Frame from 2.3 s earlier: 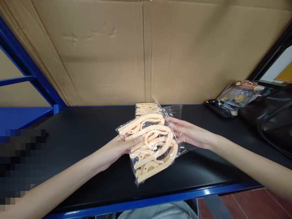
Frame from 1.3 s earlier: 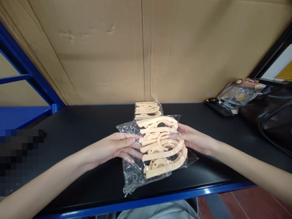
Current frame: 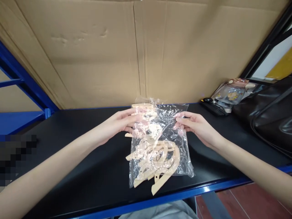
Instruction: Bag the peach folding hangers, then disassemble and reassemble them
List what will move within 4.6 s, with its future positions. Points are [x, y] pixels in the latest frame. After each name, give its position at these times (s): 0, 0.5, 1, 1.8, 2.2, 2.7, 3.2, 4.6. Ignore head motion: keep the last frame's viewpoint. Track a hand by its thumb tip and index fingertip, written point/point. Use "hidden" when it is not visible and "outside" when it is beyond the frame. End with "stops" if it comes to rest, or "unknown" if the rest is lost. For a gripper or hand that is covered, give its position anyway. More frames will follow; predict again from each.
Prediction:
clear plastic bag: [161, 143] [161, 151] [190, 110] [200, 109] stops
clear plastic bag: [143, 111] [143, 111] [143, 111] [142, 114] [153, 112] [153, 108] [130, 97] [182, 159]
bunch of peach folding hangers: [142, 112] [142, 112] [142, 112] [141, 114] [150, 112] [154, 109] [169, 107] [163, 119]
left hand: [139, 114]/[146, 111] [147, 128]/[148, 131] [142, 126]/[144, 123] [140, 107]/[135, 106] [145, 103]/[143, 104] [146, 101]/[145, 101] [117, 95]/[118, 91] [154, 121]/[157, 116]
right hand: [177, 119]/[174, 118] [178, 130]/[178, 129] [202, 107]/[201, 108] [153, 119]/[146, 117] [158, 107]/[157, 108] [158, 106]/[158, 105] [172, 102]/[169, 103] [180, 115]/[174, 109]

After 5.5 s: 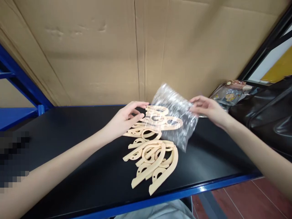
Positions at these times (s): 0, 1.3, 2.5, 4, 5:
clear plastic bag: [174, 116] [202, 107] stops
bunch of peach folding hangers: [153, 159] [108, 148] [107, 154] stops
bunch of peach folding hangers: [162, 119] [171, 141] [180, 147] stops
peach folding hanger: hidden hidden [148, 106] [144, 105] [146, 99]
left hand: [144, 115]/[149, 107] [123, 163]/[132, 138] [147, 99]/[146, 107] [149, 106]/[141, 107] [146, 89]/[150, 98]
right hand: [189, 109]/[189, 103] [170, 139]/[164, 131] [154, 102]/[150, 103] [152, 101]/[147, 102] [149, 91]/[140, 95]

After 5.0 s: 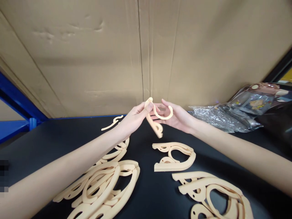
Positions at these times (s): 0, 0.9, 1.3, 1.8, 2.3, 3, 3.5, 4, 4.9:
peach folding hanger: [154, 114] [154, 113] [165, 121] [179, 122] [151, 118] [158, 105] hidden hidden hidden
peach folding hanger: hidden hidden hidden hidden hidden hidden [113, 141] [184, 135] [173, 118]
left hand: [156, 101]/[160, 113] [148, 110]/[148, 117] [153, 109]/[152, 120] [153, 112]/[149, 111] [157, 124]/[153, 127] [155, 111]/[153, 118] [125, 119]/[127, 112] [170, 108]/[173, 112] [152, 94]/[152, 107]
right hand: [158, 103]/[147, 108] [159, 104]/[153, 100] [155, 112]/[154, 116] [160, 95]/[160, 100] [159, 108]/[153, 103] [165, 100]/[162, 103] [167, 142]/[165, 141] [174, 109]/[173, 114] [158, 95]/[161, 108]

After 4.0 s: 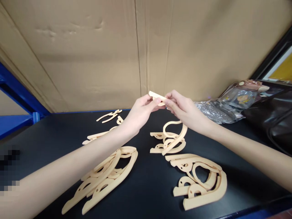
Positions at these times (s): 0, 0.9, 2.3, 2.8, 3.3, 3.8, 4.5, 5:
peach folding hanger: [173, 120] [166, 109] [147, 116] [140, 117] [156, 102] [157, 95] [151, 104] [148, 109]
left hand: [162, 99]/[165, 102] [147, 88]/[147, 99] [163, 120]/[154, 121] [162, 106]/[147, 110] [151, 106]/[157, 95] [160, 98]/[159, 106] [152, 105]/[153, 110] [149, 105]/[150, 114]
right hand: [165, 99]/[165, 105] [153, 89]/[156, 101] [155, 113]/[150, 114] [167, 103]/[168, 105] [158, 100]/[157, 111] [161, 95]/[158, 93] unknown

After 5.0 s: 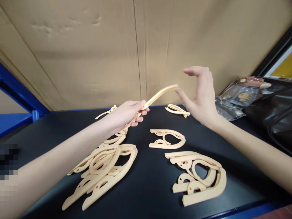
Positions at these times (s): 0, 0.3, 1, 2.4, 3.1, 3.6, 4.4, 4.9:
peach folding hanger: [147, 106] [146, 113] [147, 99] hidden hidden hidden hidden hidden
peach folding hanger: hidden hidden [112, 133] [112, 133] [119, 110] [149, 93] [159, 145] [166, 129]
left hand: [148, 102]/[149, 111] [151, 110]/[154, 115] [146, 98]/[148, 96] [117, 109]/[117, 109] [125, 108]/[118, 113] [137, 66]/[136, 89] [146, 108]/[146, 112] [149, 104]/[149, 116]
right hand: [175, 90]/[176, 78] [157, 110]/[157, 109] [155, 98]/[152, 100] [171, 105]/[171, 103] [154, 118]/[150, 119] [144, 96]/[140, 95] [151, 113]/[150, 108] [154, 110]/[150, 113]

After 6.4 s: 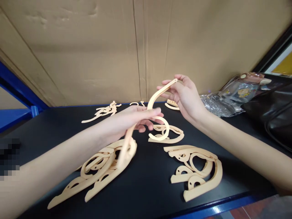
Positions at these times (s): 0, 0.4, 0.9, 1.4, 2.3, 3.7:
peach folding hanger: [148, 111] [141, 120] [138, 117] [138, 119] [147, 115] [185, 106]
left hand: [163, 107]/[162, 120] [160, 123]/[151, 128] [155, 113]/[152, 119] [156, 113]/[153, 121] [158, 95]/[145, 101] [157, 107]/[155, 115]
right hand: [171, 83]/[174, 77] [154, 116]/[147, 117] [156, 107]/[152, 108] [157, 111]/[154, 112] [162, 99]/[163, 101] [159, 83]/[157, 90]

